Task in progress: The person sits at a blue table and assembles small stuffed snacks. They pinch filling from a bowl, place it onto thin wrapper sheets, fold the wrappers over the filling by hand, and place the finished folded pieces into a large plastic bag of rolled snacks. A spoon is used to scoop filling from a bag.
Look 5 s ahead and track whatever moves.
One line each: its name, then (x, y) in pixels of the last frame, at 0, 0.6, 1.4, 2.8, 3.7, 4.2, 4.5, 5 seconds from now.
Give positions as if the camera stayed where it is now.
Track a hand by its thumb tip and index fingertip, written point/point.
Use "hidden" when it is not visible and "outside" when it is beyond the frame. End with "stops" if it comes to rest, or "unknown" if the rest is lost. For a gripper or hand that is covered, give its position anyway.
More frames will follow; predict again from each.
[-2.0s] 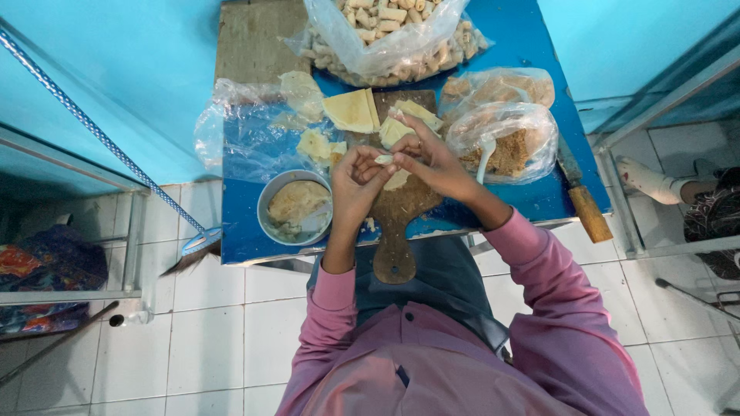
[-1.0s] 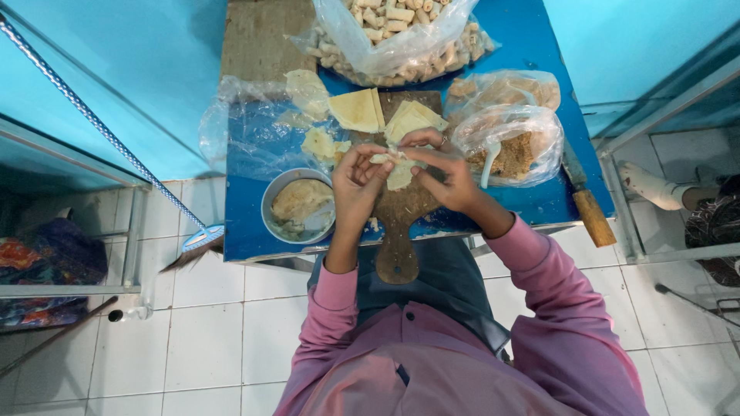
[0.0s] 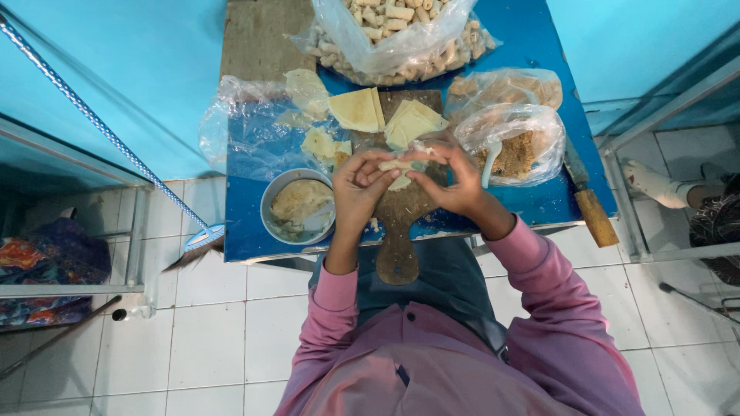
white plastic spoon: (490, 158) (490, 158) (490, 158) (489, 155) (525, 145) (481, 174) (429, 181) (430, 190)
thin yellow wrapper sheet: (400, 183) (400, 183) (400, 183) (408, 164) (404, 186) (399, 191) stops
left hand: (395, 173)/(389, 156) (395, 177)/(388, 162) (398, 177)/(391, 159) (399, 171)/(390, 154) (388, 191)/(388, 164) (380, 196)/(372, 163) (377, 207)/(361, 164) (383, 202)/(374, 182)
right hand: (409, 173)/(424, 143) (409, 172)/(441, 134) (407, 175)/(436, 117) (480, 199)/(476, 161) (547, 143)/(569, 117) (509, 166)/(527, 143) (444, 173)/(456, 147) (448, 208)/(452, 207)

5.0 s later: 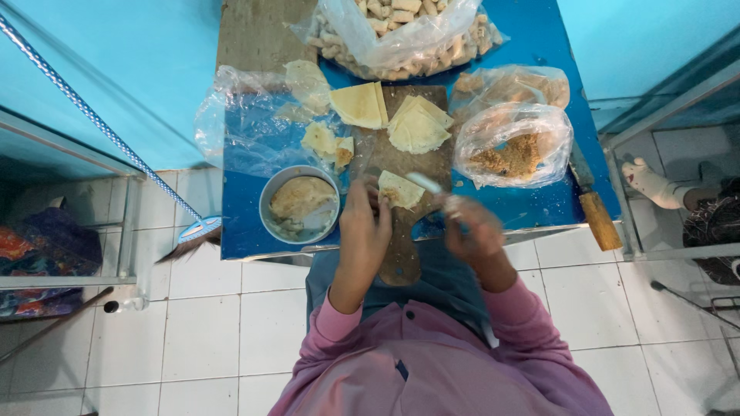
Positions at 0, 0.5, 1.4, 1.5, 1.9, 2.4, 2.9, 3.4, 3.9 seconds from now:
white plastic spoon: (432, 188) (512, 149) (507, 154) stops
thin yellow wrapper sheet: (400, 191) (401, 192) (392, 186) (392, 185) (393, 186) (393, 182) (390, 180) stops
left hand: (383, 199)/(374, 179) (381, 200)/(386, 190) (389, 201)/(392, 191) (389, 200)/(389, 187) (390, 201)/(391, 192) (392, 201)/(392, 195) (387, 196)/(389, 187) (384, 198)/(387, 189) (381, 195)/(384, 184)
right hand: (449, 207)/(454, 205) (502, 187)/(509, 151) (404, 193)/(418, 159) (400, 197)/(409, 164) (409, 208)/(397, 173) (410, 202)/(404, 164) (403, 188)/(394, 154) (400, 189)/(385, 161) (400, 184)/(384, 157)

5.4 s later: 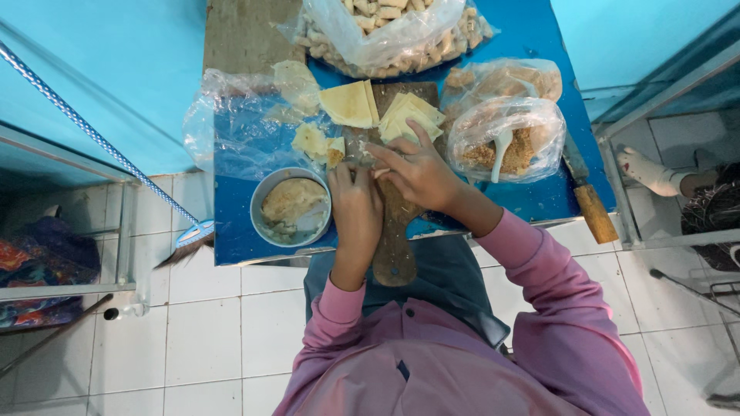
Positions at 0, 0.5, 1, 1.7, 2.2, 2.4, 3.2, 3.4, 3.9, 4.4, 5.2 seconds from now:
white plastic spoon: (501, 150) (501, 150) (501, 150) (501, 150) (501, 150) (500, 147) (522, 136) (527, 142) (525, 143) (479, 173) (430, 192)
fanned stack of yellow wrappers: (410, 118) (410, 118) (410, 118) (410, 118) (419, 119) (417, 120) (399, 179) (398, 173) stops
left hand: (369, 182)/(369, 174) (382, 177)/(370, 152) (398, 180)/(373, 143) (404, 134)/(378, 117) (392, 116)/(388, 101) (393, 113)/(390, 101) (367, 196)/(358, 165) (369, 198)/(361, 177) (375, 196)/(367, 176) (375, 198)/(364, 178) (376, 198)/(372, 194)
right hand: (388, 177)/(370, 145) (395, 161)/(392, 117) (400, 174)/(385, 124) (476, 131)/(505, 76) (474, 191)/(478, 155) (481, 177)/(484, 140) (524, 141)/(531, 118) (545, 145)/(559, 122) (557, 137)/(573, 117) (530, 168)/(542, 153) (462, 221)/(462, 213)

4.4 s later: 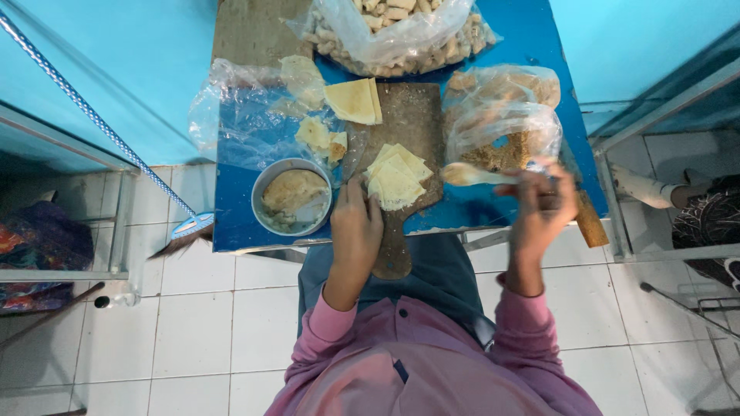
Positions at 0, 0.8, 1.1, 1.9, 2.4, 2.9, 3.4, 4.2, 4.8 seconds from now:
white plastic spoon: (476, 176) (428, 191) (528, 145) (511, 157) stops
left hand: (373, 196)/(364, 176) (374, 196)/(370, 192) (389, 198)/(382, 194) (385, 205)/(387, 194) (386, 204)/(389, 190) (386, 204)/(386, 192) (388, 216)/(387, 198) (383, 196)/(384, 188) (379, 203)/(387, 189)
right hand: (527, 174)/(539, 159) (458, 222)/(458, 214) (534, 170)/(542, 156) (414, 194)/(434, 161) (411, 196)/(455, 166) (393, 207)/(412, 182) (404, 209)/(399, 192) (402, 191)/(403, 158) (400, 193)/(387, 169)

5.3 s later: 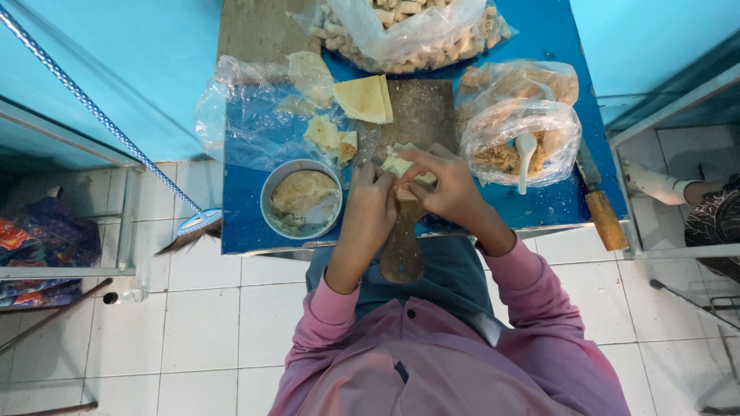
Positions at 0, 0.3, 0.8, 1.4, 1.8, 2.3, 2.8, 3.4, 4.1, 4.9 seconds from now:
white plastic spoon: (525, 156) (525, 156) (525, 156) (525, 156) (525, 156) (525, 156) (525, 156) (525, 151) (525, 146) (536, 145)
thin yellow wrapper sheet: (395, 171) (393, 171) (392, 168) (389, 166) (383, 174) (416, 192) (421, 204) hidden hidden hidden
left hand: (391, 188)/(392, 183) (392, 186)/(393, 181) (388, 185)/(391, 176) (383, 178)/(380, 151) (393, 177)/(386, 146) (422, 201)/(415, 168) (414, 209)/(421, 196) (400, 194)/(397, 173) (387, 179)/(380, 164) (391, 182)/(384, 165)
right hand: (410, 182)/(399, 151) (402, 192)/(396, 162) (402, 185)/(396, 155) (400, 174)/(390, 141) (424, 158)/(439, 110) (425, 208)/(429, 150) (435, 208)/(438, 154) (486, 99)/(530, 42) (525, 170)/(533, 150) (559, 141)/(580, 121)

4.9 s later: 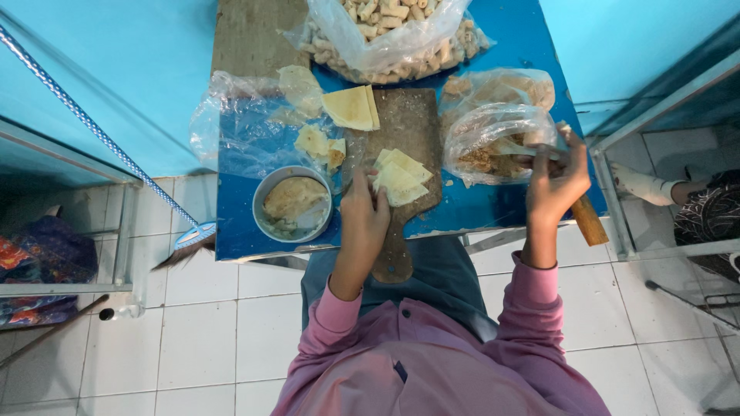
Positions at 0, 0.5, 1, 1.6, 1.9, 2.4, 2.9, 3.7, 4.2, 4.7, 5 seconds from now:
white plastic spoon: (520, 149) (468, 183) (408, 199) (432, 186) (397, 208) (426, 194) (506, 151) (508, 158) stops
thin yellow wrapper sheet: (399, 185) (396, 201) (396, 206) (397, 202) (399, 203) (398, 202) (402, 203) (399, 206) (399, 206) (397, 202) (392, 198)
left hand: (382, 189)/(375, 172) (374, 205)/(367, 186) (377, 203)/(369, 186) (373, 204)/(369, 189) (370, 204)/(365, 186) (375, 202)/(370, 186) (381, 205)/(382, 195) (388, 212)/(393, 199) (388, 212)/(388, 200) (390, 217)/(392, 201) (387, 209)/(390, 200)
right hand: (543, 145)/(561, 125) (512, 184)/(522, 164) (443, 211)/(447, 197) (465, 208)/(476, 200) (426, 236)/(418, 228) (451, 221)/(457, 217) (473, 187)/(495, 159) (408, 205)/(425, 173) (399, 219)/(403, 184) (405, 201)/(408, 167) (405, 208)/(400, 176)

